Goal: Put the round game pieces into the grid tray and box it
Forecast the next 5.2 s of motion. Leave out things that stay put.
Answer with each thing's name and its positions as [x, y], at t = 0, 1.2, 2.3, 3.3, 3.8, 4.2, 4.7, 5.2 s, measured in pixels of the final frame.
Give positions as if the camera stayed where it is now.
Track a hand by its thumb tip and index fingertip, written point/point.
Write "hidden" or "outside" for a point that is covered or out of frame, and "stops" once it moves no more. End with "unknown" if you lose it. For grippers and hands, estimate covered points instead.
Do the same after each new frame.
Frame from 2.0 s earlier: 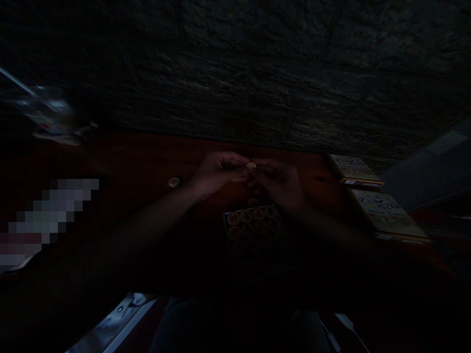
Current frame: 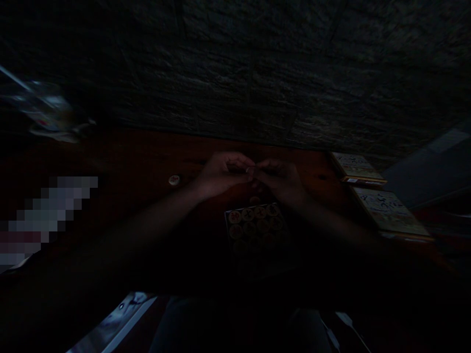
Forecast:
round wooden game piece: [251, 171] [253, 169] [252, 171] [262, 249] [258, 257] [255, 246] stops
left hand: [257, 178]/[255, 169] [258, 180]/[257, 166] [253, 167]/[255, 163] [255, 159]/[252, 163] [255, 161]/[252, 165] [249, 152]/[246, 156] [213, 138]/[218, 141] [234, 167]/[235, 169]
right hand: [245, 168]/[251, 173] [247, 169]/[251, 170] [250, 176]/[249, 169] [276, 271]/[262, 264] [279, 277]/[257, 268] [276, 264]/[261, 269] [265, 160]/[261, 164] [263, 166]/[257, 168]

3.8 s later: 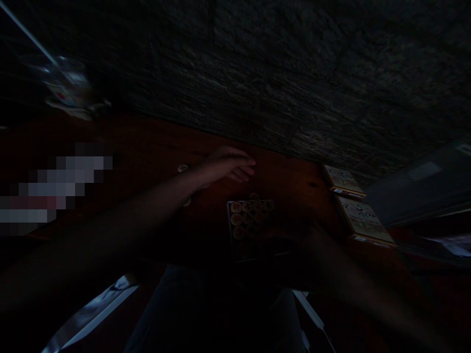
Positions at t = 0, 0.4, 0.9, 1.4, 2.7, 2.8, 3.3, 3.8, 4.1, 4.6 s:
round wooden game piece: [252, 244] [251, 232] stops
round wooden game piece: hidden hidden [235, 159] [235, 164] [253, 169] [255, 170] stops
left hand: [260, 161]/[255, 165] [255, 152]/[251, 157] [224, 136]/[228, 140] [238, 165]/[238, 168] [255, 176]/[259, 169] [257, 178]/[262, 169] [258, 179]/[262, 171] [260, 178]/[262, 166] [263, 171]/[261, 167] [262, 180]/[262, 171]
right hand: [268, 261]/[252, 251] [269, 247]/[257, 248] [266, 162]/[262, 166] [263, 168]/[258, 169] [252, 172]/[252, 173] [252, 170]/[253, 174] [254, 168]/[255, 176] [256, 170]/[252, 169] [256, 169]/[253, 169] [255, 169]/[255, 173]

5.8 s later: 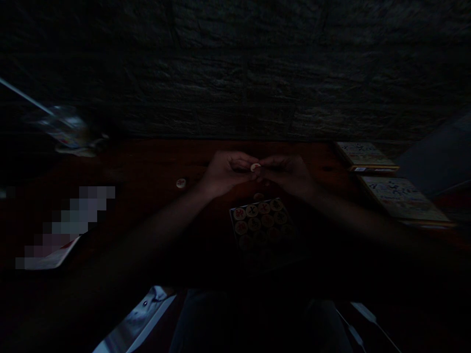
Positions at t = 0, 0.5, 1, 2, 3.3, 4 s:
left hand: [261, 178]/[260, 165] [264, 171]/[260, 164] [261, 163]/[257, 159] [264, 169]/[259, 164] [262, 170]/[259, 170] [259, 177]/[258, 165]

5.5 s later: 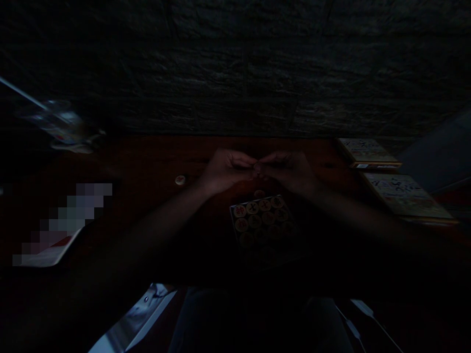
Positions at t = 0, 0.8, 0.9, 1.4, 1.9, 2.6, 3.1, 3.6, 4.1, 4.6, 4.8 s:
round wooden game piece: [257, 167] [257, 163] [256, 164] [255, 164] [257, 165] [275, 192] [282, 238] [281, 247] [274, 232] stops
left hand: [260, 177]/[262, 167] [259, 162]/[255, 163] [259, 162]/[255, 164] [258, 165]/[256, 161] [258, 165]/[254, 154] [249, 159]/[254, 154] [249, 159]/[253, 155] [248, 160]/[253, 155] [246, 153]/[250, 148] [207, 123]/[212, 125] [224, 133]/[227, 137]
right hand: [253, 167]/[257, 167] [252, 172]/[252, 161] [251, 173]/[252, 162] [251, 172]/[250, 161] [253, 171]/[252, 165] [276, 202]/[273, 193] [294, 250]/[283, 250] [301, 262]/[280, 256] [305, 268]/[274, 255] [250, 186]/[261, 190] [248, 195]/[255, 191]

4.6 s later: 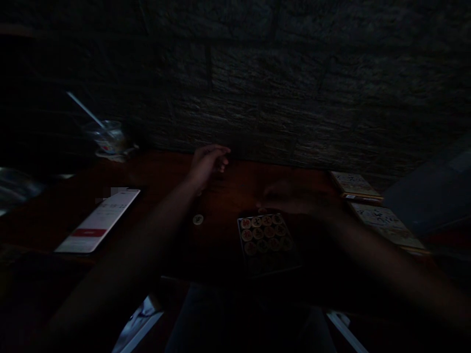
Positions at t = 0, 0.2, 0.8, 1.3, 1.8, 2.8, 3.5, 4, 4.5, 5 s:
round wooden game piece: [261, 209] [256, 209] [264, 183] [254, 182] stops
left hand: [227, 150]/[230, 152] [238, 159]/[240, 162] [254, 179]/[254, 179] [256, 184]/[256, 182] [257, 186]/[258, 182] [258, 190]/[258, 182] [259, 182]/[258, 178] [262, 187]/[261, 182] [263, 191]/[261, 182] [260, 185]/[257, 179]
right hand: [256, 203]/[264, 208] [253, 211]/[259, 209] [256, 181]/[260, 183] [253, 181]/[256, 178] [251, 179]/[254, 184] [250, 181]/[254, 184] [253, 180]/[254, 179] [254, 176]/[257, 184] [251, 181]/[256, 185] [253, 182]/[254, 181]

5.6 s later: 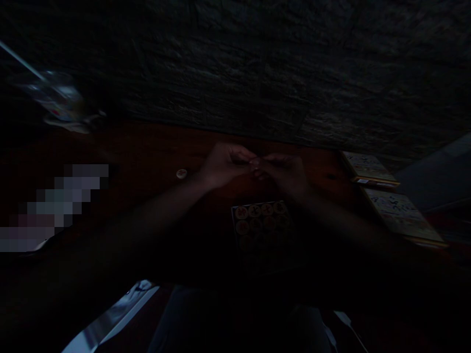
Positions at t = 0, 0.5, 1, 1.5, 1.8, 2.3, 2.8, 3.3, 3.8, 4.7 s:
left hand: [261, 169]/[257, 163] [258, 174]/[257, 167] [261, 168]/[260, 159] [260, 158]/[257, 155] [257, 156]/[255, 156] [254, 158]/[255, 155] [257, 157]/[257, 155] [253, 156]/[254, 156] [260, 161]/[256, 155] [262, 159]/[259, 153]
right hand: [250, 158]/[254, 165] [246, 161]/[254, 171] [250, 160]/[253, 164] [250, 161]/[254, 156] [251, 162]/[251, 156] [252, 166]/[252, 158] [252, 169]/[250, 158] [252, 169]/[252, 159] [253, 163]/[253, 156] [254, 159]/[254, 155]

